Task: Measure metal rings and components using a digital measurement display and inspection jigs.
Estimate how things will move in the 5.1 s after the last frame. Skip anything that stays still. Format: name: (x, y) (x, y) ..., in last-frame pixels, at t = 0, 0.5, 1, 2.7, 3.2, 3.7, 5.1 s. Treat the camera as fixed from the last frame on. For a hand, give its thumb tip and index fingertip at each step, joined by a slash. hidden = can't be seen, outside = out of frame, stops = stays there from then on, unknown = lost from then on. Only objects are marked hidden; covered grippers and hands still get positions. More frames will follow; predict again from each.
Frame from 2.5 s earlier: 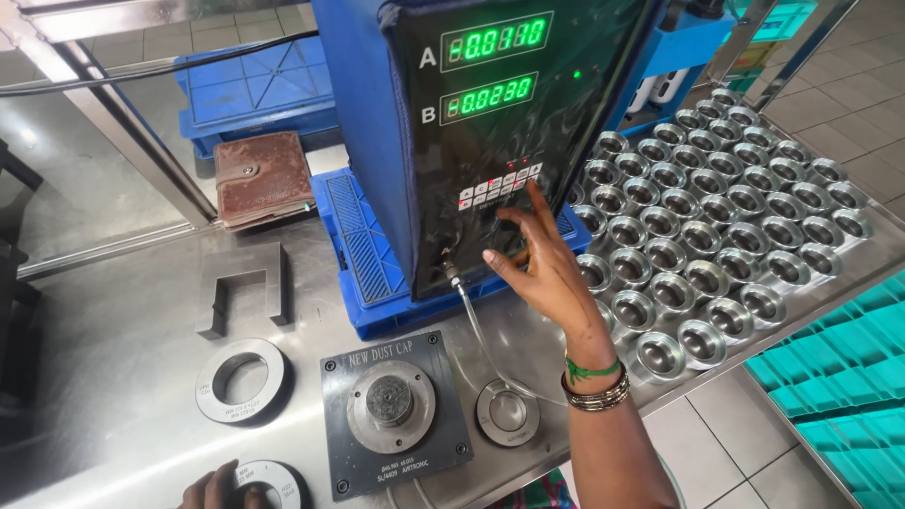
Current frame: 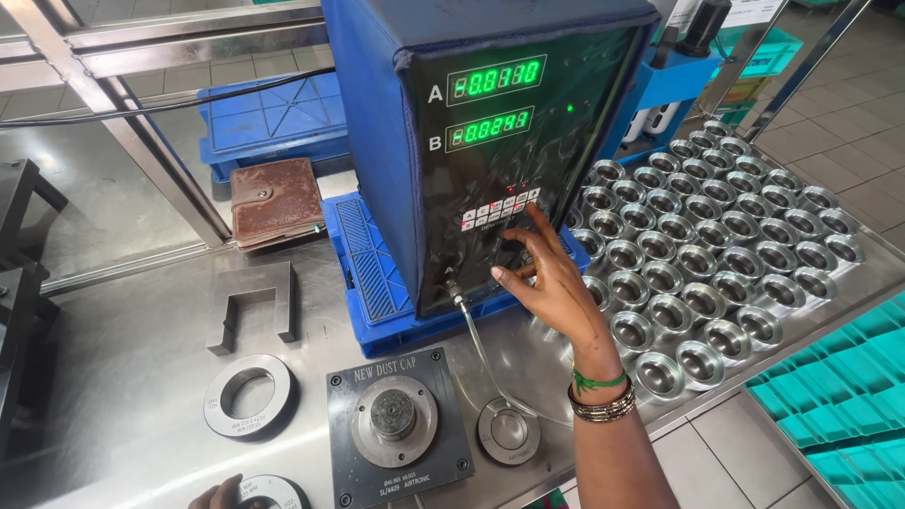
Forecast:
large dark-sided steel ring gauge: hidden hidden (265, 504) hidden hidden outside outside
right hand: (495, 270)/(506, 234) (496, 273)/(507, 236) (496, 271)/(507, 235) (495, 272)/(505, 234) (496, 270)/(506, 232) (540, 260)/(543, 244) outside/(517, 506)

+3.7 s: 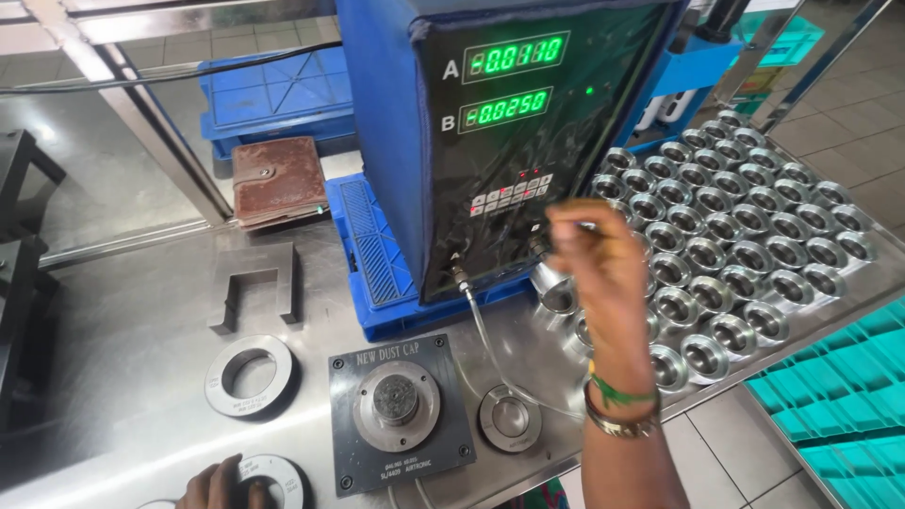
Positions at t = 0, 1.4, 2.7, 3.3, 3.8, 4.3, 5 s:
large dark-sided steel ring gauge: (263, 489) (264, 503) (575, 352) (575, 291) (563, 286) (562, 278) (560, 289)
left hand: (254, 481)/(229, 461) (237, 496)/(211, 490) (556, 412)/(559, 359) (285, 423)/(259, 401) (174, 474)/(142, 461) (124, 508)/(89, 504) (213, 459)/(189, 446)
right hand: (553, 239)/(557, 223) (504, 497)/(527, 489) (597, 367)/(539, 347) (600, 284)/(570, 279) (586, 279)/(564, 264) (581, 275)/(568, 257) (590, 278)/(562, 273)

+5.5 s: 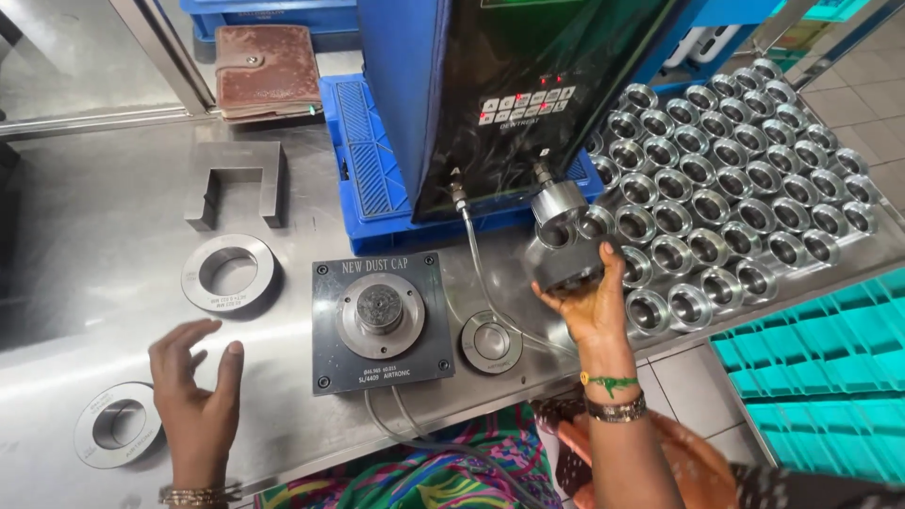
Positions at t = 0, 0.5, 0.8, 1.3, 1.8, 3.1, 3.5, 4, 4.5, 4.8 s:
large dark-sided steel ring gauge: (571, 262) (563, 237) (566, 236) (565, 238) (588, 230) (612, 255) (664, 269) (622, 253) (565, 233) (569, 231)
left hand: (238, 345)/(217, 328) (221, 358)/(201, 342) (239, 347)/(218, 332) (291, 326)/(275, 306) (573, 254)/(572, 202) (612, 259)/(609, 227) (580, 238)/(573, 236) (533, 284)/(533, 271) (467, 352)/(436, 339) (463, 366)/(436, 354)
right hand: (606, 247)/(578, 245) (604, 217)/(571, 217) (608, 214)/(573, 214) (603, 216)/(574, 216) (610, 218)/(576, 218) (642, 251)/(591, 236) (738, 276)/(664, 244) (680, 245)/(621, 230) (606, 216)/(568, 216) (611, 213)/(573, 214)

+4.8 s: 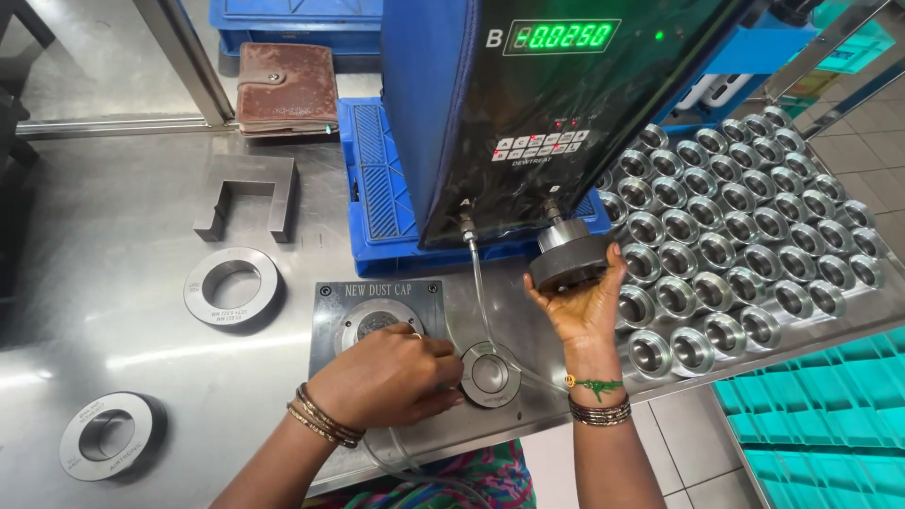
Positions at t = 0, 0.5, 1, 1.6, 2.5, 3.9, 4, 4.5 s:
large dark-sided steel ring gauge: (573, 263) (570, 256) (567, 250) (566, 231) (565, 241) (571, 239) stops
small steel ring gauge: (107, 436) (107, 436) (107, 436) (107, 436) (107, 436) (181, 450) (210, 432) (203, 397)
left hand: (460, 405)/(434, 390) (469, 406)/(451, 391) (496, 410)/(489, 388) outside (239, 248)/(235, 256) (253, 449)/(126, 437) (279, 437)/(162, 416) (265, 401)/(168, 379)
right hand: (617, 250)/(577, 245) (623, 241)/(574, 236) (619, 235)/(564, 233) (617, 220)/(576, 217) (610, 228)/(573, 226) (608, 227)/(575, 228) (615, 231)/(581, 229) (624, 222)/(580, 211)

